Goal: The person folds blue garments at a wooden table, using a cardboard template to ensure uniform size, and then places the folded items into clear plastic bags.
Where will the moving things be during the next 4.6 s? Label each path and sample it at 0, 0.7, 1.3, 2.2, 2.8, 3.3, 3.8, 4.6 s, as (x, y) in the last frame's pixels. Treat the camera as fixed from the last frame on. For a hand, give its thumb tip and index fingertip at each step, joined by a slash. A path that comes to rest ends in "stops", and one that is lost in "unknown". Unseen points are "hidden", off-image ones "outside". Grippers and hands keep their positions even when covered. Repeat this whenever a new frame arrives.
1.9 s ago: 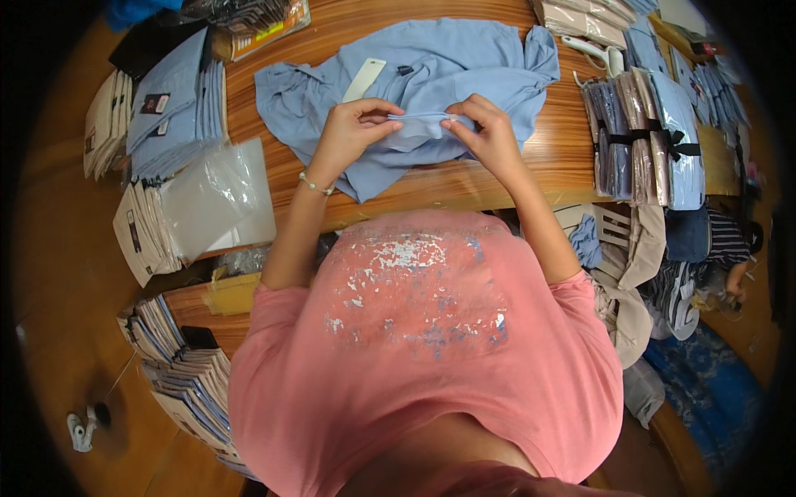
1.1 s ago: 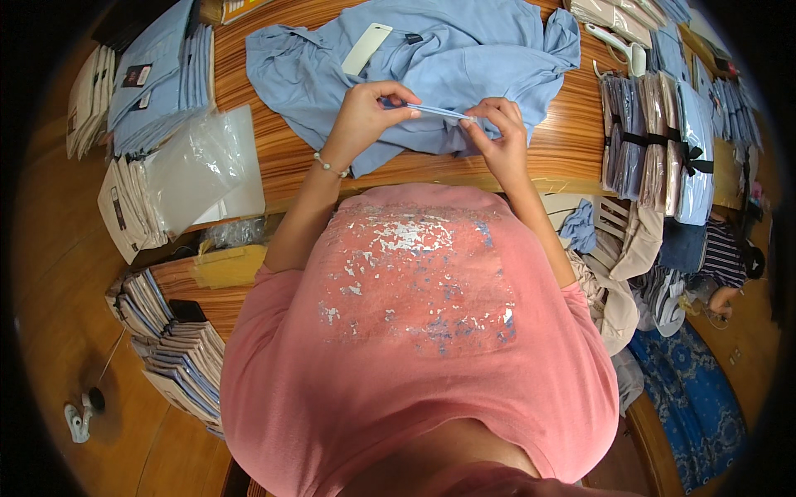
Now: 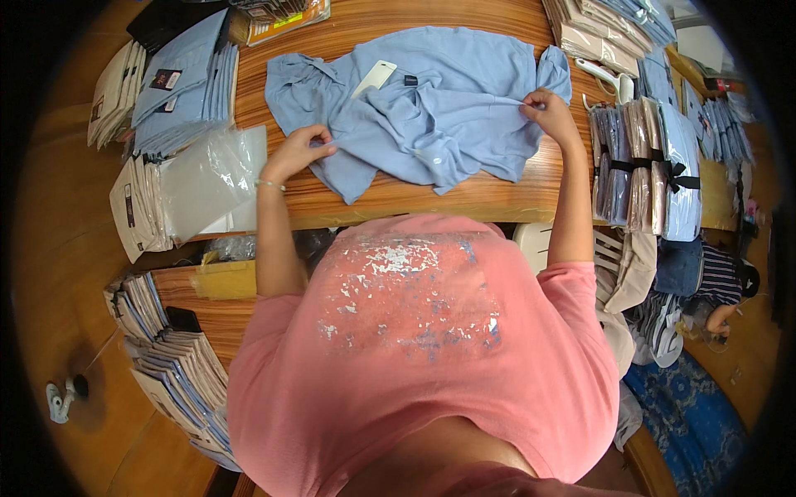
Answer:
light blue shirt: (417, 109) (427, 69) (696, 80) (392, 99) (421, 134) (404, 131) (413, 111) (418, 108)
left hand: (339, 149)/(331, 142) (198, 51)/(196, 43) unknown
right hand: (518, 102)/(519, 93) (665, 112)/(669, 98) unknown

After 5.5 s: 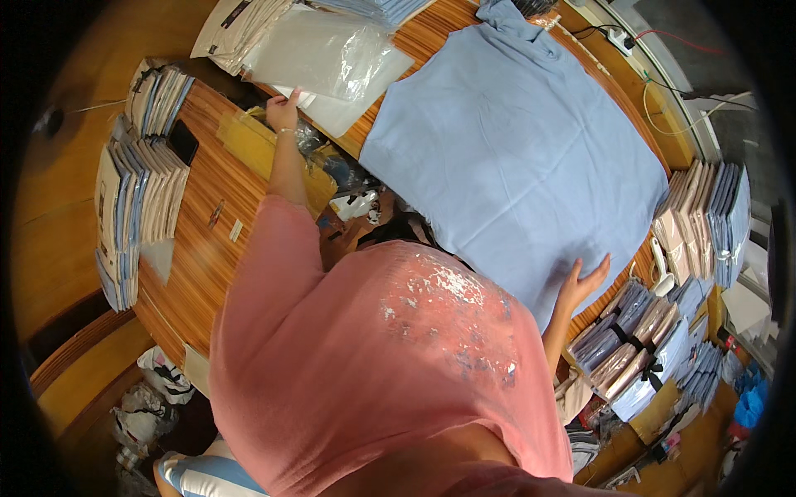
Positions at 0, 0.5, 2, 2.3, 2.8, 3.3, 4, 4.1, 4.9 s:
light blue shirt: (510, 168) (510, 168) (517, 164) (521, 164) (524, 166) (524, 166) (526, 166) (525, 168) (509, 164)
tan cardboard template: hidden hidden (590, 254) (590, 253) (590, 252) (590, 251) (625, 211) (623, 208) (589, 185)
left hand: (293, 92)/(283, 101) (232, 62)/(237, 59) (425, 104)/(415, 83) (431, 97)/(428, 86) (446, 92)/(439, 82) (425, 68)/(420, 62) (465, 37)/(473, 27) (478, 35)/(485, 28) (434, 74)/(445, 61)
right hand: (582, 259)/(609, 255) (516, 200)/(523, 174) (596, 286)/(597, 286) (597, 285)/(598, 285) (597, 285)/(598, 285) (597, 285)/(598, 284) (637, 255)/(638, 249) (632, 248)/(630, 244) (612, 248)/(610, 239)

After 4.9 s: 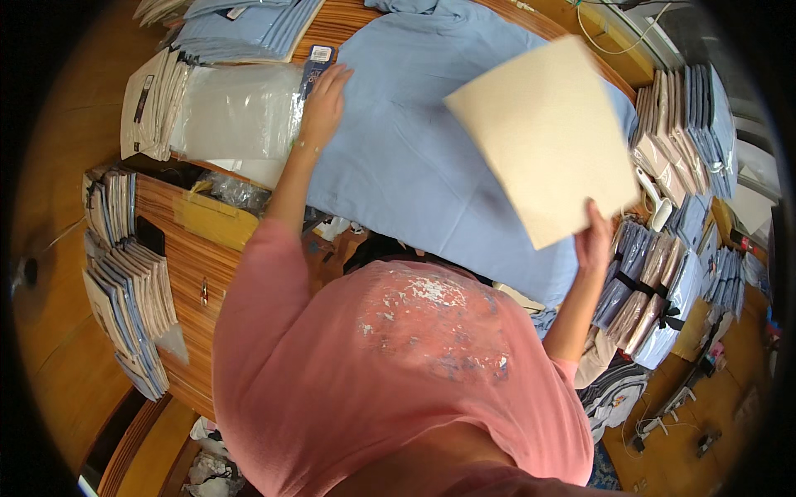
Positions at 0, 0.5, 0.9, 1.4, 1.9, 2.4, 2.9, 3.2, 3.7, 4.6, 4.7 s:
light blue shirt: (448, 155) (462, 164) (462, 164) (462, 164) (462, 164) (462, 164) (481, 178) (505, 203) (508, 141) (519, 155) (505, 155)
tan cardboard template: (547, 139) (414, 127) (385, 118) (383, 121) (386, 120) (347, 89) stops
left hand: (343, 86)/(350, 67) (316, 148)/(315, 130) (368, 166)/(364, 134) (371, 166)/(367, 141) (372, 167)/(360, 139) (374, 232)/(382, 238) (345, 211)/(358, 210) (334, 204)/(334, 182) (457, 121)/(461, 110) (443, 135)/(446, 120) (444, 141)/(447, 126)
right hand: (592, 200)/(588, 189) (471, 134)/(471, 128) (437, 121)/(443, 116) (440, 134)/(466, 99) (440, 135)/(450, 111) (497, 301)/(495, 295) (544, 302)/(547, 297) (582, 303)/(584, 298) (616, 222)/(614, 216) (561, 232)/(582, 221) (564, 238)/(586, 229)

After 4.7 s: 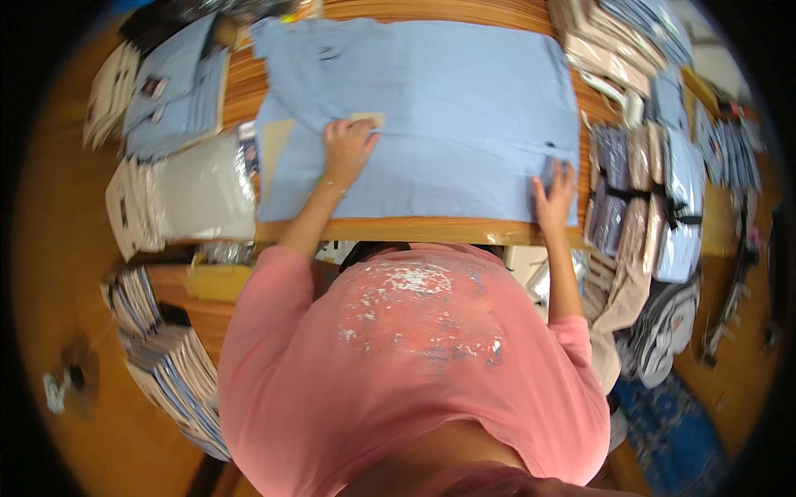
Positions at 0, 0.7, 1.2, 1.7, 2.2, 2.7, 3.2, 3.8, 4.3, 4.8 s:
light blue shirt: (417, 124) (367, 125) (362, 127) (393, 150) (423, 142) (421, 123) (427, 133) (438, 180) (458, 176) (402, 160)
left hand: (377, 136)/(372, 122) (315, 146)/(296, 125) (307, 136)/(294, 127) (299, 170)/(310, 162) (335, 176)/(305, 157) (319, 72)/(295, 59) (294, 69)/(284, 72) (378, 183)/(379, 166) (372, 197)/(382, 191) (378, 208)/(390, 192)
right hand: (537, 177)/(556, 159) (304, 41)/(315, 21) outside (505, 173)/(508, 160) (556, 152)/(560, 141) (546, 63)/(539, 48) (590, 95)/(589, 88) (590, 208)/(586, 196) (575, 202)/(579, 179) (356, 57)/(353, 39)

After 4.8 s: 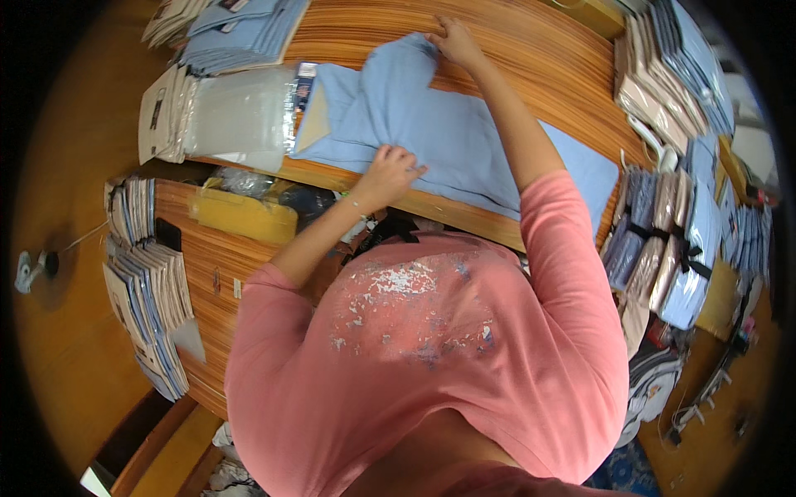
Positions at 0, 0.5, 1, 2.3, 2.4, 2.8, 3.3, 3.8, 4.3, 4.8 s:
light blue shirt: (448, 139) (405, 133) (431, 146) (485, 161) (488, 163) (449, 150) (430, 145) (466, 166) (462, 158) (460, 152)
tan cardboard template: (315, 119) (315, 119) (315, 119) (315, 119) (315, 119) (315, 119) (315, 119) (423, 113) (422, 104) hidden
left hand: (409, 180)/(425, 168) (390, 78)/(398, 85) (353, 115)/(349, 103) (500, 180)/(512, 159) (506, 170)/(511, 145) (494, 162)/(488, 146) (508, 206)/(508, 166) (410, 156)/(418, 145) (392, 126)/(388, 120) (385, 120)/(388, 116)
right hand: (430, 38)/(431, 22) (302, 238)/(292, 221) (538, 171)/(546, 169) (588, 192)/(589, 185) (585, 188)/(590, 173) (553, 170)/(553, 153) (549, 135)/(536, 123) (496, 101)/(493, 92) (487, 91)/(491, 90) (483, 90)/(480, 81)

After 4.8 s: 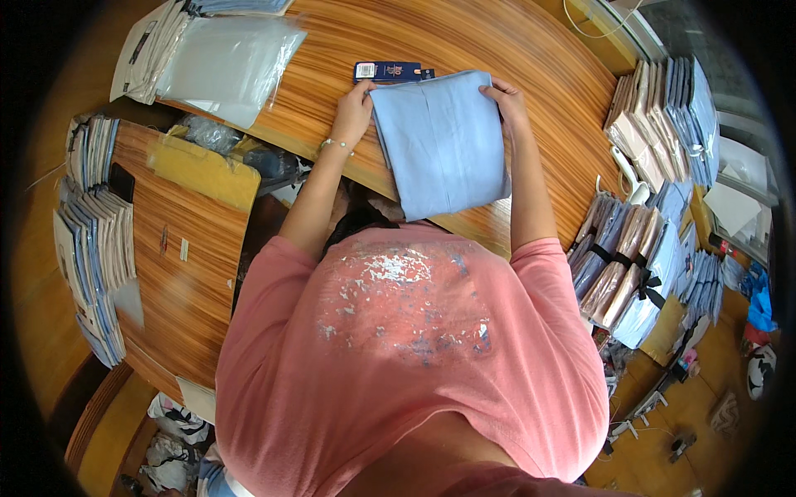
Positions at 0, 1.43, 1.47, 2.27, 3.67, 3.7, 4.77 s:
light blue shirt: (442, 143) (459, 133) (455, 140) (439, 152) (460, 144) stops
small thread snips: hidden hidden hidden hidden (593, 181) (593, 181) (527, 178)
left hand: (372, 95)/(376, 91) (366, 140)/(393, 137) (363, 154)/(388, 152) (372, 173)/(371, 171) (582, 177)/(588, 177) (584, 173)/(591, 173) (488, 79)/(475, 76)
right hand: (480, 88)/(479, 79) (512, 203)/(506, 190) (502, 215)/(493, 199) (458, 215)/(457, 213) (594, 435)/(619, 454) (596, 432)/(620, 450) (523, 185)/(540, 178)

